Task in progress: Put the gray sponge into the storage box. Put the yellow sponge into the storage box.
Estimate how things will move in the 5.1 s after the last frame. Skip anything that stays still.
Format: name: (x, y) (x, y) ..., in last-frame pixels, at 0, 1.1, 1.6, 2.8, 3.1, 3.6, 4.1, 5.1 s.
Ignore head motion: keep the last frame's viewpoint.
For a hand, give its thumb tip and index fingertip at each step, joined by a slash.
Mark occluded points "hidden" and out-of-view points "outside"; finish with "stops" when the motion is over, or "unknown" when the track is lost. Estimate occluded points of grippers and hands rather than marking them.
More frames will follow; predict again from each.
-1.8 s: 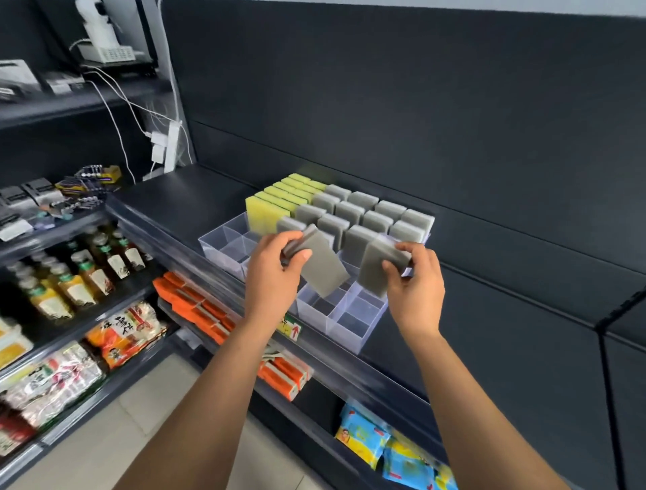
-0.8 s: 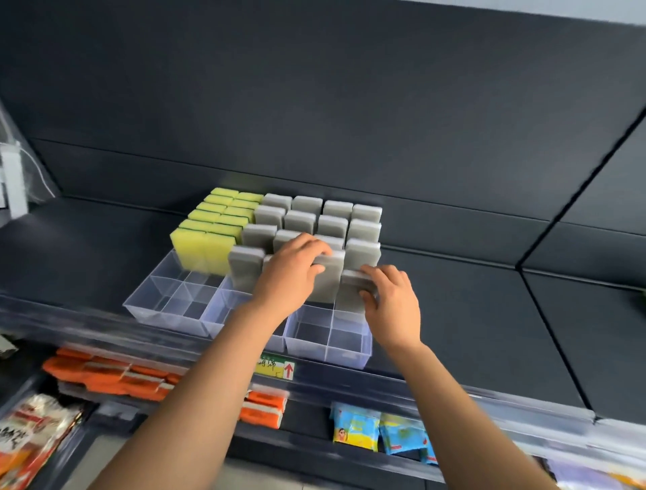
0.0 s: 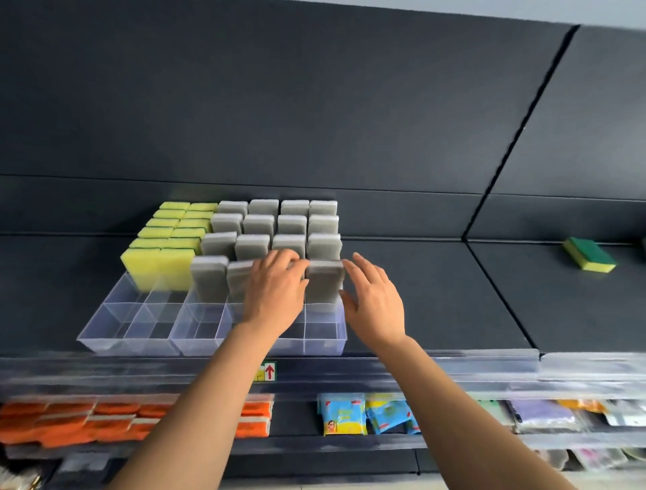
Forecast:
yellow sponge with green pad: (588, 255) (588, 255) (588, 255) outside outside outside (620, 347) (359, 455)
yellow sponge with green pad: hidden outside outside outside outside outside outside (401, 396)
left hand: (302, 285)/(304, 268) (590, 316)/(607, 300) (623, 285)/(622, 264) outside outside outside (636, 334)/(633, 317) (353, 451)/(342, 427)
right hand: (347, 296)/(347, 265) outside outside outside outside outside outside (389, 376)/(380, 353)

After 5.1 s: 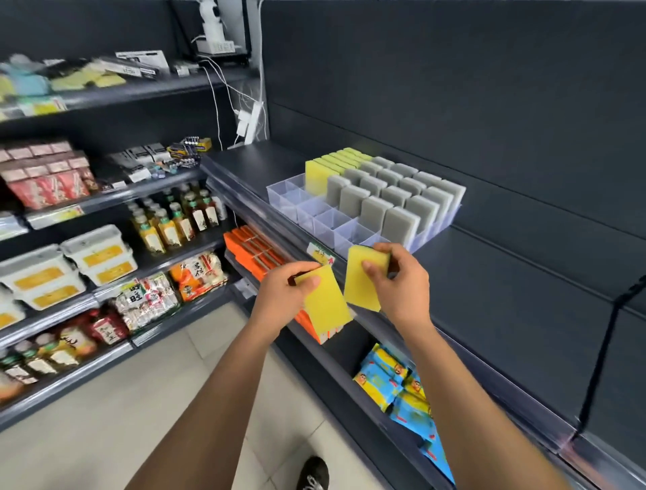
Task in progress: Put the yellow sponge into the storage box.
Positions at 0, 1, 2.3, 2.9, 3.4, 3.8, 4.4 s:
yellow sponge with green pad: (325, 300) (286, 174) (306, 182) (306, 179) stops
yellow sponge with green pad: (365, 278) (311, 167) (319, 188) stops
left hand: (317, 276)/(321, 262) (281, 157)/(285, 146) (301, 173)/(309, 168) (301, 177)/(310, 166) (341, 200)/(353, 186) (402, 270)/(422, 256) (596, 386)/(632, 391)
right hand: (365, 260)/(372, 246) (314, 161)/(320, 152) (320, 189)/(326, 179) (318, 182)/(326, 172) (368, 227)/(382, 214) (448, 309)/(473, 299) outside

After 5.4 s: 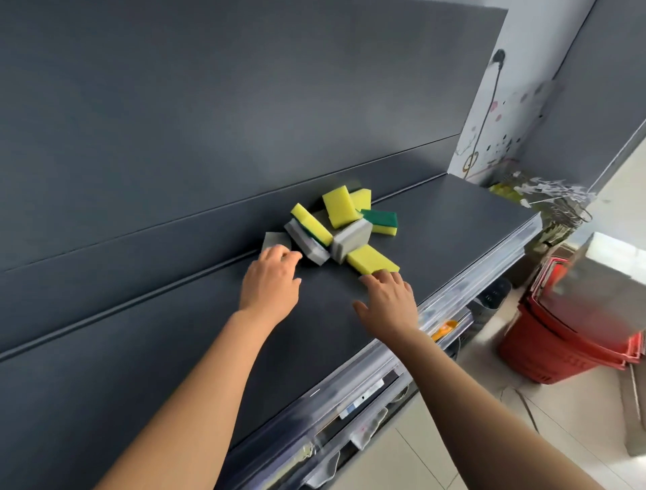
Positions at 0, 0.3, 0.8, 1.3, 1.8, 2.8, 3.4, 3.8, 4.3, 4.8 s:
yellow sponge with green pad: (312, 224) (312, 224) (304, 245) (222, 274) (53, 403) hidden hidden hidden hidden hidden
yellow sponge with green pad: (371, 261) (366, 262) (355, 283) (310, 301) (156, 366) hidden hidden hidden hidden hidden
left hand: (300, 274)/(298, 250) (328, 237)/(310, 201) (294, 245)/(292, 232) (207, 275)/(197, 246) (21, 401)/(5, 377) unknown
right hand: (353, 297)/(361, 274) (363, 271)/(374, 248) (350, 290)/(356, 261) (291, 300)/(290, 282) (136, 341)/(135, 328) unknown

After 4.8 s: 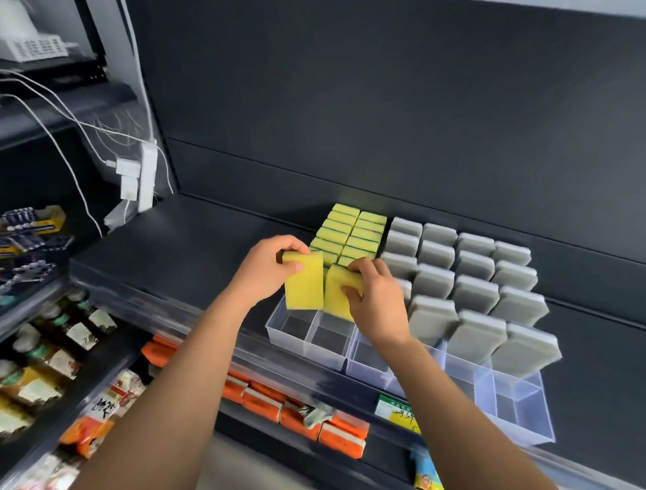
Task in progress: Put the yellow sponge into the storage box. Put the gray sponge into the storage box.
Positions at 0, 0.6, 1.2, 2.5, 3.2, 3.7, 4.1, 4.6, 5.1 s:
yellow sponge with green pad: (304, 281) (310, 282) (308, 295) (302, 292) stops
yellow sponge with green pad: (342, 293) (337, 309) (336, 308) (337, 302) stops
left hand: (299, 265)/(310, 253) (306, 268)/(317, 265) (304, 288)/(312, 284) (559, 447)/(580, 420) outside outside outside outside outside
right hand: (347, 285)/(351, 266) (343, 316)/(349, 305) (348, 307)/(349, 304) outside outside outside outside outside outside

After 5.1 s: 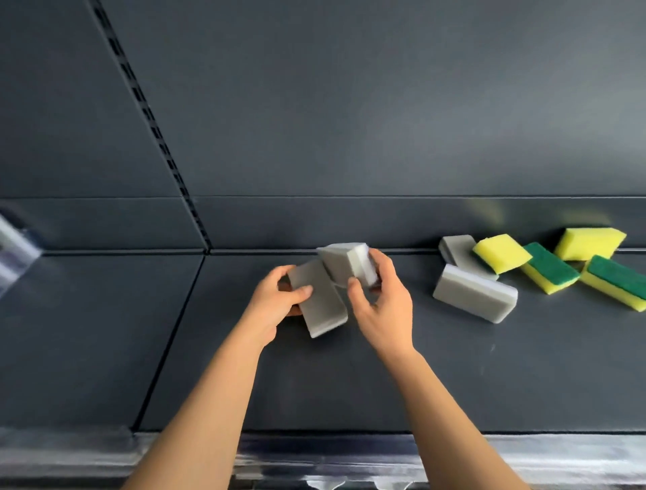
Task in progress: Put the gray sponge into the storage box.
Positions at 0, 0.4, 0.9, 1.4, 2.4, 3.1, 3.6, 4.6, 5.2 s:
gray sponge: (318, 298) (218, 344) outside outside outside outside outside outside outside
gray sponge: (348, 265) (241, 278) outside outside outside outside outside stops
left hand: (311, 289)/(303, 273) (192, 328)/(192, 311) outside outside outside outside outside outside (66, 436)/(95, 414)
right hand: (352, 280)/(363, 252) (256, 281)/(260, 253) outside outside outside outside outside outside outside/(188, 467)

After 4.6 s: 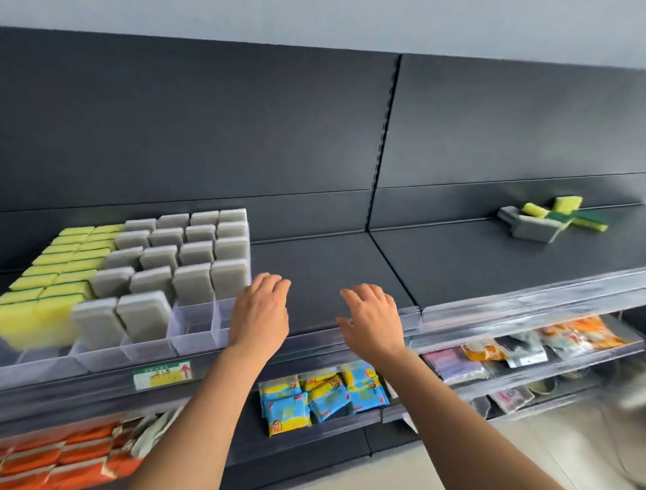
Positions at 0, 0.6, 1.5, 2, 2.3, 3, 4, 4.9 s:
gray sponge: (536, 229) (536, 229) (536, 229) (516, 225) (510, 231) (492, 232) (367, 282) (196, 287)
gray sponge: (510, 215) (510, 215) (510, 215) (510, 215) (515, 215) (488, 237) (380, 277) (229, 287)
left hand: (278, 318)/(284, 291) (431, 289)/(440, 277) (498, 232)/(503, 224) (515, 211)/(497, 216) (494, 218)/(499, 216) (480, 238)/(480, 223) (355, 290)/(331, 272) (178, 297)/(176, 270)
right hand: (340, 313)/(342, 288) (494, 305)/(499, 287) (539, 235)/(544, 222) (519, 232)/(518, 218) (525, 214)/(520, 221) (493, 218)/(498, 211) (391, 257)/(385, 243) (236, 273)/(240, 255)

